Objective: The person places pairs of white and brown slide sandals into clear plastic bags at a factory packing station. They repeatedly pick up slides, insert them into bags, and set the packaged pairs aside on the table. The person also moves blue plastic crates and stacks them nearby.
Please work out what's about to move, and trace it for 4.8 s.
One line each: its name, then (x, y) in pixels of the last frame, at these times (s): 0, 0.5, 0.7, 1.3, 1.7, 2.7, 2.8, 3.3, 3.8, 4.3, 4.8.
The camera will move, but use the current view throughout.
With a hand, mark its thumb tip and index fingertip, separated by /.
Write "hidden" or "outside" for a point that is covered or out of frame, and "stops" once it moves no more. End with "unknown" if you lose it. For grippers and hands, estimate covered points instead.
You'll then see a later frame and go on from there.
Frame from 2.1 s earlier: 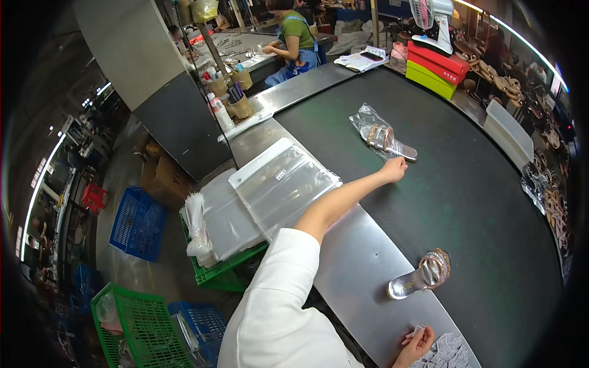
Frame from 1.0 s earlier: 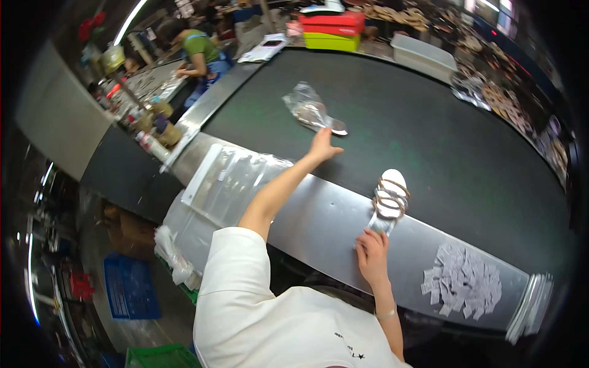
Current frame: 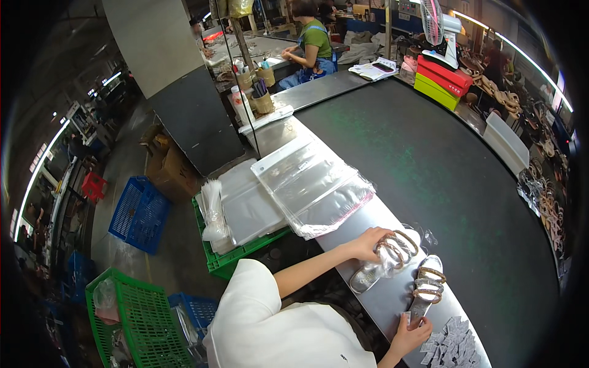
silver strappy sandal in thin plastic wrap: (387, 259) (369, 239) (372, 233) (355, 229) (334, 241) (367, 211) (383, 209) (412, 224) (429, 230) (408, 268) (413, 260)
silver sandal with gold straps: (426, 290) (424, 286) (424, 240) (379, 217) (358, 236) (394, 212) (410, 216) (447, 218) (460, 241) (436, 278) (442, 263)
clear plastic bag with white header: (313, 187) (313, 187) (313, 187) (304, 184) (308, 193) (391, 189) (413, 187) (427, 194) (449, 221) (423, 269) (428, 258)
left hand: (379, 260)/(392, 233) (371, 238)/(365, 220) (369, 236)/(361, 220) (332, 194)/(333, 190) (326, 179)/(324, 177) (373, 251)/(382, 250) (373, 247)/(387, 239) (384, 271)/(393, 266) (390, 283)/(401, 272) (395, 303)/(403, 291) (404, 295)/(405, 283)
right hand: (405, 318)/(424, 319) (408, 308)/(415, 305) (404, 272)/(407, 267) (367, 247)/(381, 235) (353, 256)/(359, 249) (377, 238)/(383, 228) (390, 239)/(397, 230) (422, 242)/(430, 238) (436, 252)/(446, 247) (427, 290)/(430, 286) (432, 286)/(451, 279)

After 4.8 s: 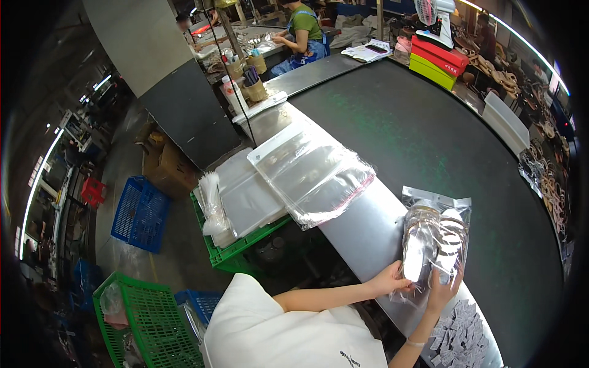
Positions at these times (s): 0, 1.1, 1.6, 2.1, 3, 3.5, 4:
silver strappy sandal in thin plastic wrap: (419, 244) (416, 246) (416, 246) (416, 246) (416, 246) (416, 246) (373, 280)
silver sandal with gold straps: (448, 246) (443, 262) (443, 262) (443, 262) (443, 262) (443, 262) (399, 304)
clear plastic bag with white header: (433, 241) (432, 249) (429, 251) (426, 248) (420, 263) (420, 262) (381, 286)
left hand: (411, 279)/(411, 267) (378, 277)/(376, 283) (371, 277)/(370, 284) (366, 265)/(367, 271) (364, 283)/(363, 292) (366, 288)/(372, 286) (336, 285)/(340, 275)
right hand: (439, 269)/(457, 262) (379, 285)/(388, 283) (365, 286)/(374, 283) (366, 303)/(372, 306) (378, 350)/(383, 348) (421, 335)/(422, 327) (375, 330)/(379, 329)

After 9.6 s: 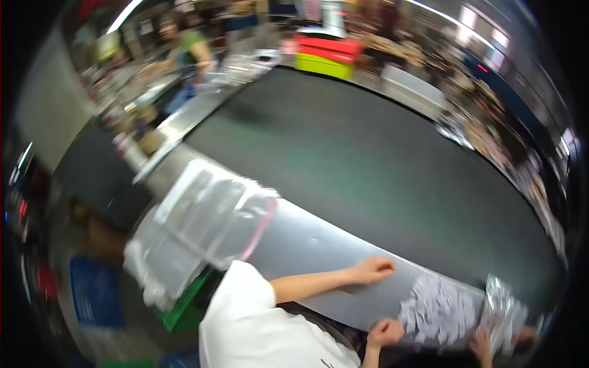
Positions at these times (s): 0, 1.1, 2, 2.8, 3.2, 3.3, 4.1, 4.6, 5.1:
left hand: (387, 271)/(386, 269) (386, 270)/(385, 270) (378, 269)/(378, 270) (377, 270)/(380, 267) (377, 285)/(388, 267) (377, 284)/(387, 266) (424, 352)/(427, 348) unknown

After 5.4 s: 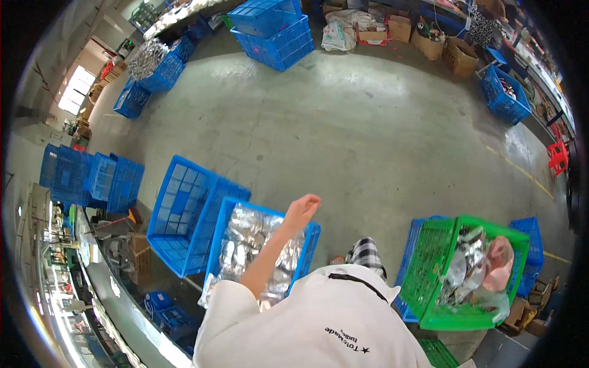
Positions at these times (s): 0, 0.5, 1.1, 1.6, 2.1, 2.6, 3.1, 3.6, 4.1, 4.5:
blue plastic crate: (265, 15) (265, 15) (265, 15) (265, 15) (260, 10) (252, 7) (249, 7) outside stops
left hand: (316, 205)/(318, 202) (289, 177)/(287, 179) (300, 44)/(299, 47) (287, 9)/(280, 6) (278, 12)/(272, 6) (270, 7)/(261, 4) (265, 6)/(256, 3) outside outside outside
right hand: outside (457, 25)/(453, 9) outside outside (286, 5)/outside outside outside outside outside outside

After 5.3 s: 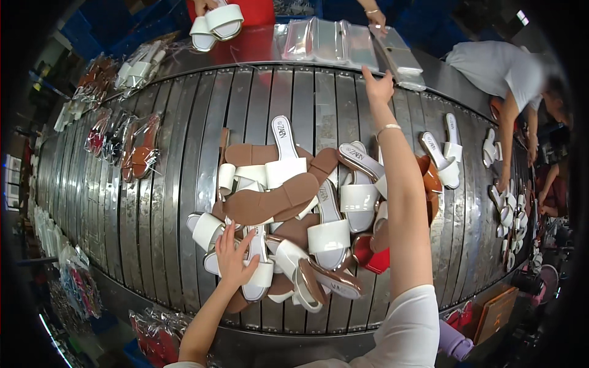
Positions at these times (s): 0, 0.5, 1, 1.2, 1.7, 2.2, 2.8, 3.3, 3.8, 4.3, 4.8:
bundle of clear plastic bags: (396, 52) (430, 56) (298, 315) outside outside outside (278, 366) (298, 363) outside outside outside
left hand: (259, 254)/(254, 231) (256, 255)/(252, 232) (273, 354)/(262, 296) outside/(235, 365) outside outside outside/(256, 362) outside/(245, 350) outside outside outside
right hand: (366, 68)/(392, 73) (448, 83)/(431, 74) (312, 333)/(330, 294) outside (252, 360)/(257, 367) outside outside/(286, 363) outside/(297, 366) outside outside outside

